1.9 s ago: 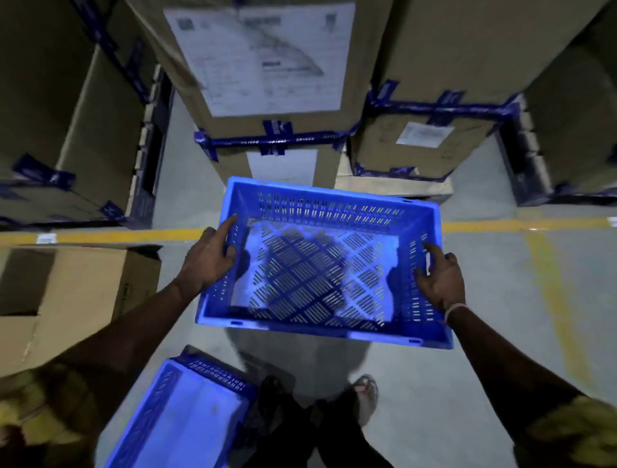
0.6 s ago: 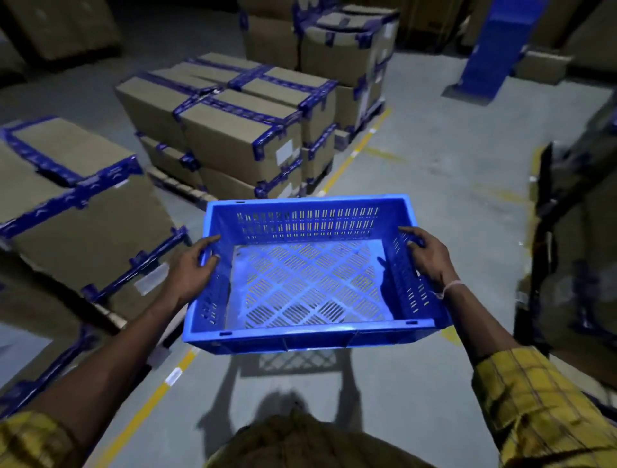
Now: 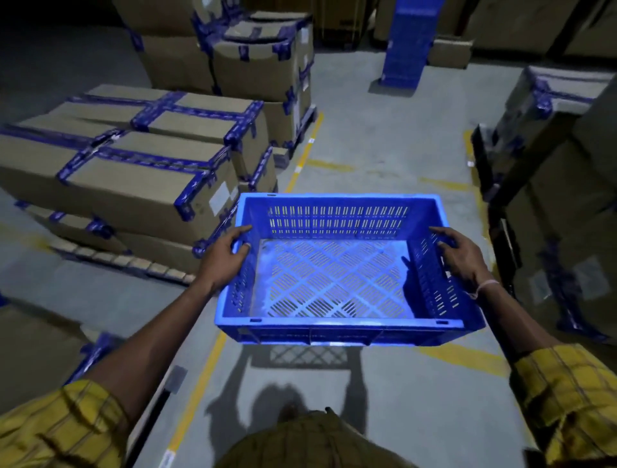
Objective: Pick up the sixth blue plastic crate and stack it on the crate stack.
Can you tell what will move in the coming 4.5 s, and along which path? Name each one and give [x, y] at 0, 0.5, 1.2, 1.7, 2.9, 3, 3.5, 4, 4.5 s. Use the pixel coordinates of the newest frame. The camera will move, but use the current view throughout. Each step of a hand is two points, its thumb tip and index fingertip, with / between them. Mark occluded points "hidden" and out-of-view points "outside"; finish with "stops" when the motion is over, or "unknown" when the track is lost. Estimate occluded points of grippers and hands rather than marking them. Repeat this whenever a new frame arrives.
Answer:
blue plastic crate with lattice bottom: [343, 272] [372, 193] [407, 116] [407, 80] [414, 24] [414, 19] [422, 4] outside outside
left hand: [249, 245]/[252, 228] [312, 160]/[317, 148] [363, 91]/[367, 81] [370, 58]/[375, 48] [388, 10]/[389, 5] [389, 5]/outside outside outside outside
right hand: [443, 243]/[431, 229] [451, 178]/[447, 169] [464, 97]/[465, 94] [453, 65]/[454, 62] [447, 10]/[448, 7] [447, 6]/[448, 2] outside outside outside

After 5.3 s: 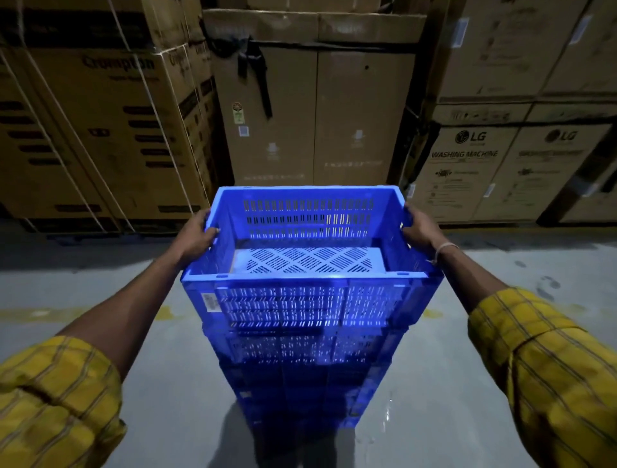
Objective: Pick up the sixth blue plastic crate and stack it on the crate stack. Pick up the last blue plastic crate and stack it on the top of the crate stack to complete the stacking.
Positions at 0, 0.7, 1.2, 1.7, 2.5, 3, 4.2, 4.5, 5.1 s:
left hand: [215, 229]/[218, 216] [211, 234]/[216, 217] [214, 243]/[205, 224] [241, 252]/[216, 219] [226, 257]/[214, 232] [147, 329]/[126, 291] unknown
right hand: [407, 232]/[402, 211] [403, 238]/[403, 207] [400, 242]/[406, 207] [373, 251]/[403, 222] [349, 253]/[373, 230] [244, 287]/[262, 249] outside unknown

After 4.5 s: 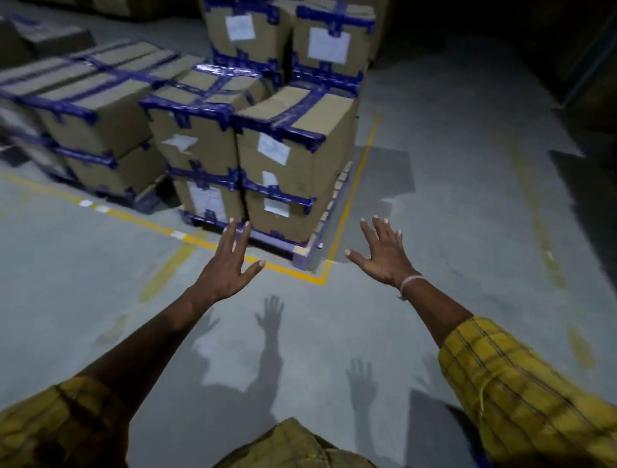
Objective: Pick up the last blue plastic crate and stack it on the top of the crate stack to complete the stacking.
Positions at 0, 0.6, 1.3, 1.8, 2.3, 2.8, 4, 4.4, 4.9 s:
left hand: [262, 260]/[246, 222] [96, 251]/[65, 224] outside outside outside outside outside outside outside
right hand: [349, 250]/[364, 220] [179, 210]/[192, 186] [68, 165]/[70, 149] outside outside outside outside outside outside

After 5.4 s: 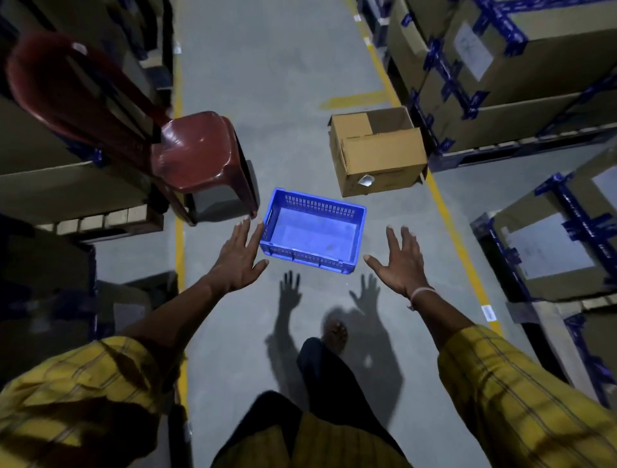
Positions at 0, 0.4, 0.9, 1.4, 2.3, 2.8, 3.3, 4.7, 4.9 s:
blue plastic crate with solid bottom: [313, 232] [313, 232] [313, 232] [314, 230] [340, 192] [399, 210] [496, 348] outside outside
left hand: [268, 259]/[258, 227] [276, 225]/[271, 203] [279, 223]/[277, 203] [278, 218]/[272, 202] [273, 168]/[284, 133] [327, 144]/[354, 108] [460, 222]/[506, 200] unknown
right hand: [367, 256]/[392, 227] [351, 229]/[370, 216] [340, 234]/[356, 222] [344, 234]/[359, 223] [396, 212]/[419, 192] [484, 288]/[524, 260] outside unknown

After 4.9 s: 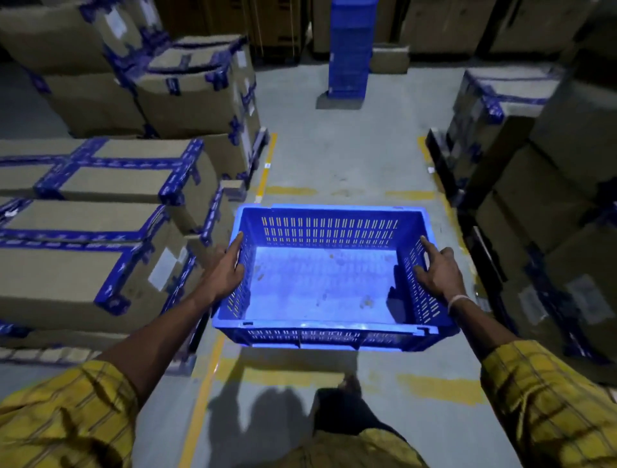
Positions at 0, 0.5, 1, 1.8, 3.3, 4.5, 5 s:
blue plastic crate with solid bottom: [331, 278] [345, 174] [338, 118] [360, 58] outside outside outside
left hand: [240, 264]/[238, 234] [277, 160]/[273, 139] [289, 107]/[287, 94] [322, 48]/[320, 38] outside outside outside
right hand: [416, 267]/[426, 239] [410, 161]/[419, 142] [388, 107]/[397, 93] [398, 49]/[404, 38] outside outside outside

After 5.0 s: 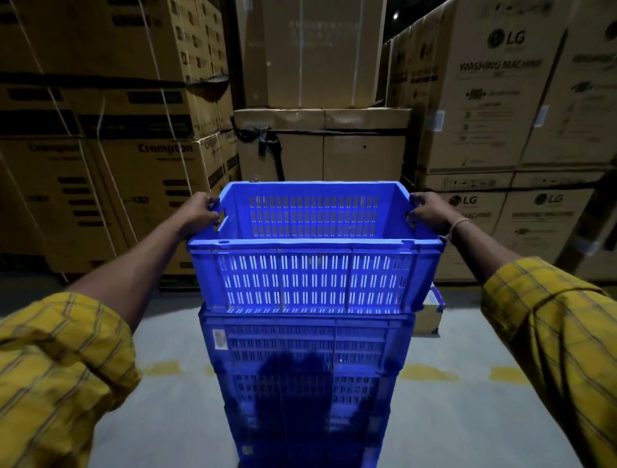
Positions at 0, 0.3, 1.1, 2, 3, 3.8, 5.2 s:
blue plastic crate with solid bottom: [314, 248] [312, 248] [313, 253] [306, 254] [303, 252] [296, 251] [291, 259]
left hand: [213, 218]/[216, 205] [216, 221]/[221, 209] [210, 221]/[221, 220] [208, 224]/[212, 209] [237, 223]/[220, 216] [376, 268]/[362, 246] [267, 254]/[249, 235]
right hand: [419, 224]/[405, 215] [404, 219]/[395, 211] [404, 224]/[396, 220] [392, 222]/[400, 224] [355, 223]/[391, 224] [371, 223]/[401, 212] [331, 229]/[355, 251]

